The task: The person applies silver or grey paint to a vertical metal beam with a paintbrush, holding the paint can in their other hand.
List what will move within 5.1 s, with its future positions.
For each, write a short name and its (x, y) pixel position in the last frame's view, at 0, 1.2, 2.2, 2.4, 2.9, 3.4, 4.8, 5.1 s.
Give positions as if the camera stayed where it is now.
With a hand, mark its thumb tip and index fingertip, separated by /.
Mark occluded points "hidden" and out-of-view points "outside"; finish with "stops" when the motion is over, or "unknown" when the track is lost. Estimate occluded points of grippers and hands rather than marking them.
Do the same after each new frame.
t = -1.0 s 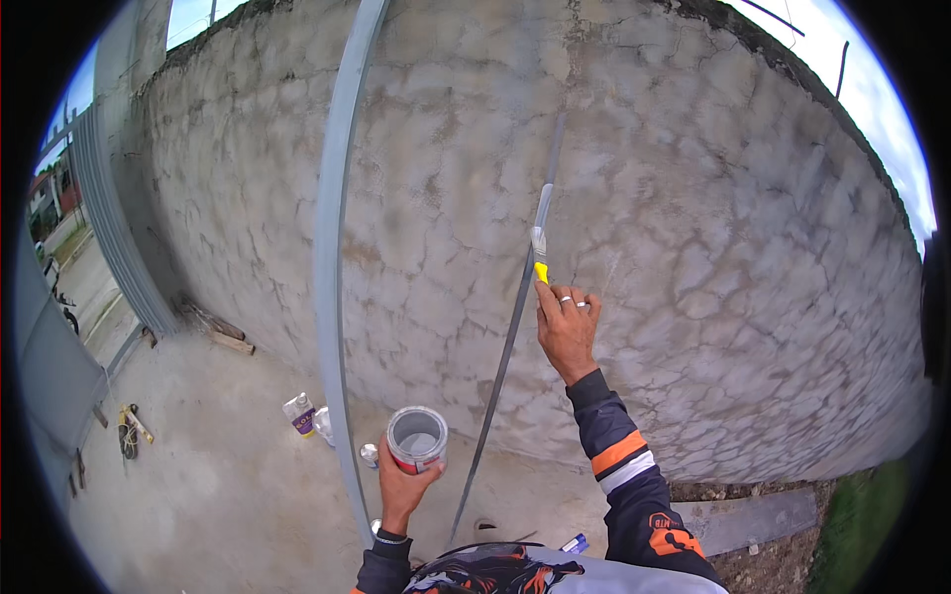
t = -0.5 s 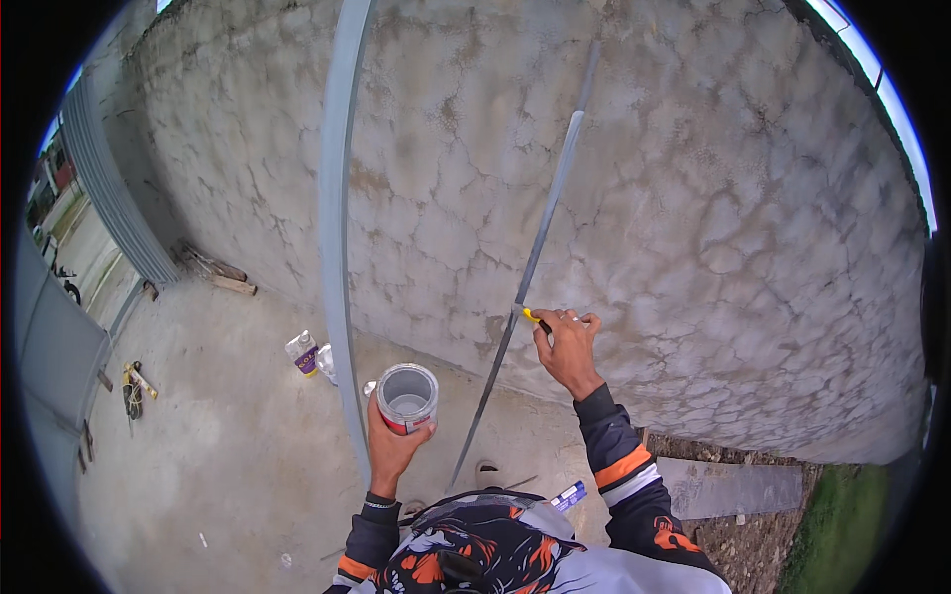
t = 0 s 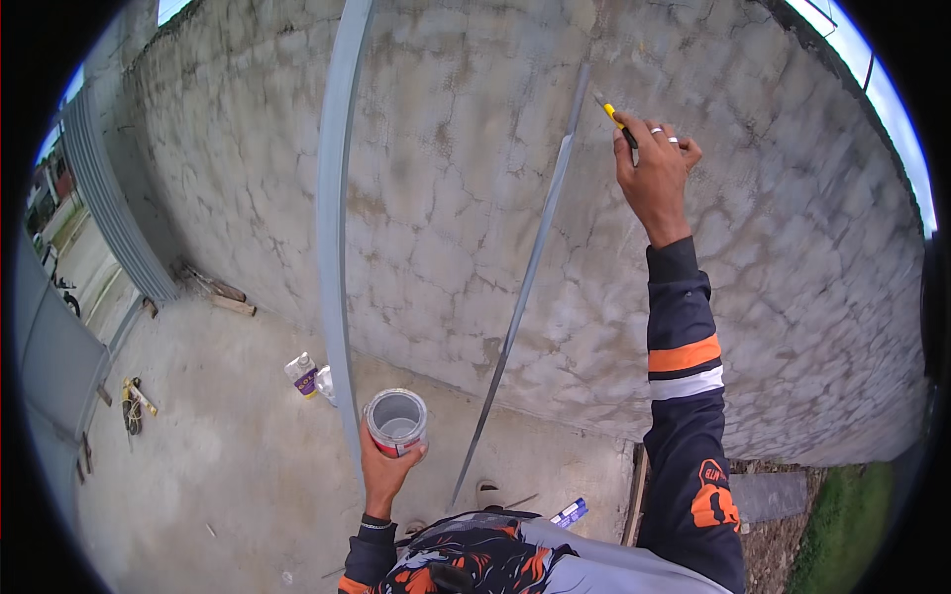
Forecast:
yellow and black paintbrush: (611, 111) (596, 80) (580, 150) (596, 106) (503, 388) (512, 352) (495, 404) (486, 449)
open red can of grey paint: (395, 422) (394, 420) (388, 429) (384, 433) (374, 438) (372, 447) (371, 459) (370, 460)
left hand: (424, 449)/(376, 409) (422, 446)/(375, 410) (416, 454)/(367, 419) (412, 458)/(364, 423) (401, 467)/(355, 426) (396, 476)/(352, 435) (396, 486)/(353, 446) (396, 487)/(354, 449)
right hand: (616, 138)/(615, 120) (609, 106)/(602, 88) (592, 160)/(588, 155) (602, 141)/(599, 126) (506, 410)/(503, 397) (521, 371)/(518, 356) (499, 426)/(497, 414) (491, 459)/(490, 449)

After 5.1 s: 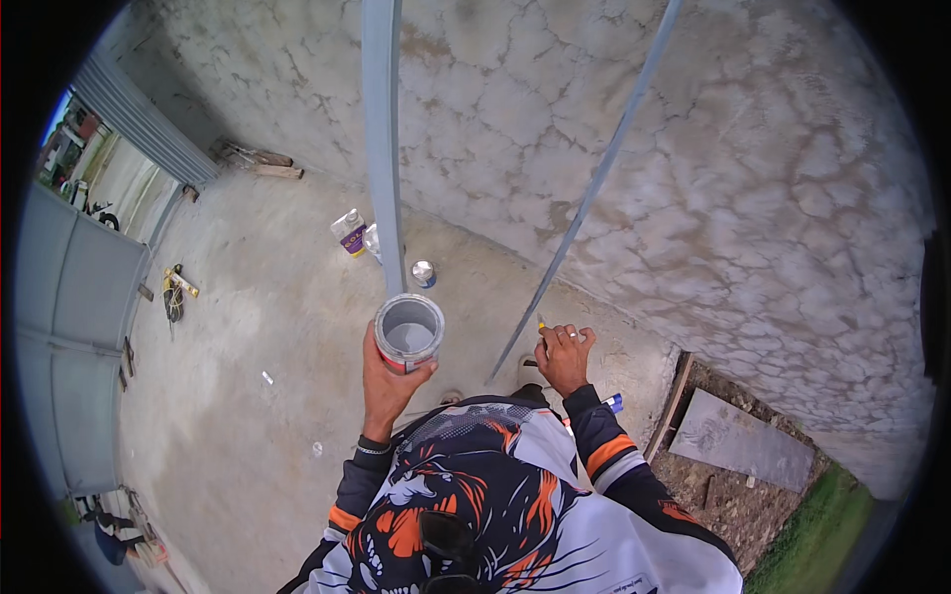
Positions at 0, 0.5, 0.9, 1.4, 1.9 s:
yellow and black paintbrush: (541, 327) (556, 271) (525, 337) (562, 267) (646, 129)
open red can of grey paint: (409, 331) (416, 335) (422, 339) (432, 331) (431, 326)
left hand: (435, 365)/(391, 318) (442, 369)/(400, 322) (449, 373)/(405, 324) (455, 368)/(410, 314) (456, 361)/(408, 309)
right hand: (544, 340)/(545, 327) (559, 296)/(556, 281) (531, 352)/(526, 337) (569, 287)/(567, 273) (648, 168)/(647, 146)

